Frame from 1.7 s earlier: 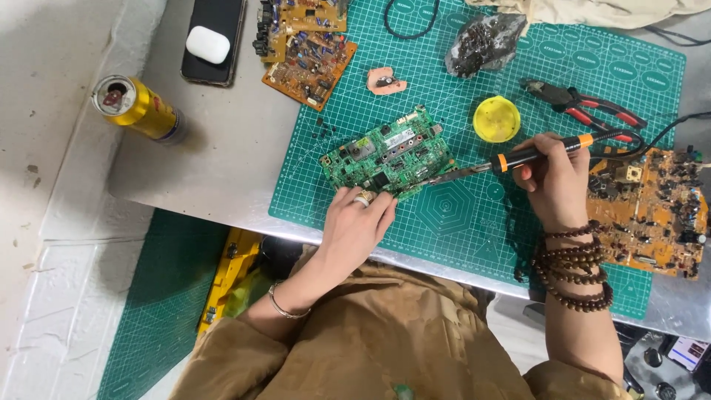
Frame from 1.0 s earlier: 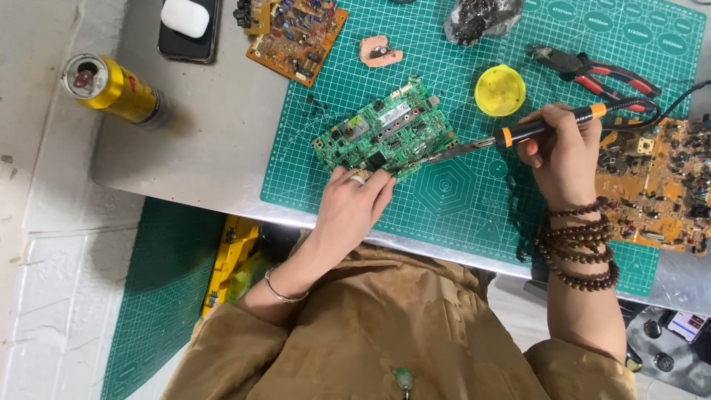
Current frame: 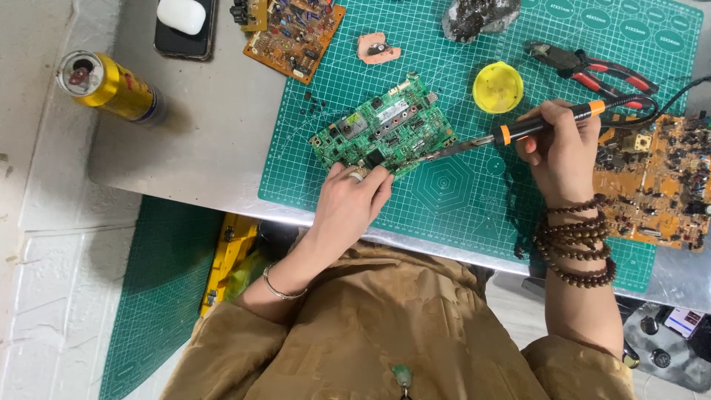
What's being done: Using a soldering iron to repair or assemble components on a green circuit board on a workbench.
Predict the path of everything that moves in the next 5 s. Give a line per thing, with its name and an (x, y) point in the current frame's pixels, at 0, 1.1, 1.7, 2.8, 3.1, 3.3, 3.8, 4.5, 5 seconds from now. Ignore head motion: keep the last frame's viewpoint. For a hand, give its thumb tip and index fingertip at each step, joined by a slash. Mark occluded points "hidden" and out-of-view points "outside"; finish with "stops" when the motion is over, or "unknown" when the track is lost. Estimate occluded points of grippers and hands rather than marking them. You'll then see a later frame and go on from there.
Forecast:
right hand: (544, 103)/(527, 127) (538, 100)/(520, 109) (548, 98)/(528, 115) (537, 101)/(520, 115) (540, 97)/(523, 112) (539, 97)/(527, 113) (535, 97)/(518, 108) stops

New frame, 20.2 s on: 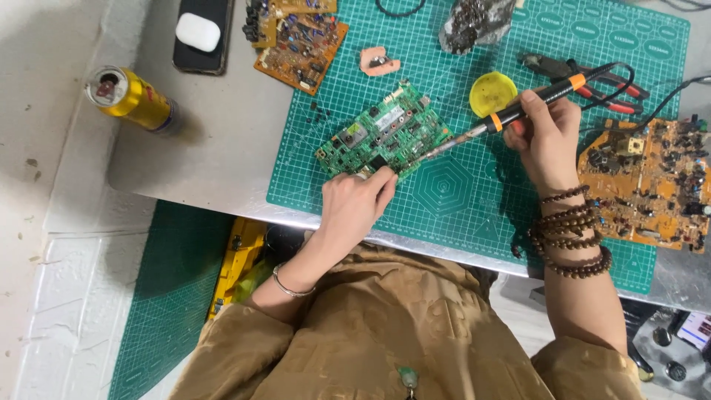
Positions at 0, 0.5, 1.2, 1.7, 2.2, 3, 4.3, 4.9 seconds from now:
black and orange soldering iron: (502, 119) (497, 114) (494, 112) stops
right hand: (524, 92)/(518, 112) (517, 88)/(506, 101) (517, 82)/(503, 100) (511, 81)/(503, 98) (506, 81)/(499, 98) (504, 79)/(501, 102) (503, 79)/(500, 103) (502, 79)/(505, 110)

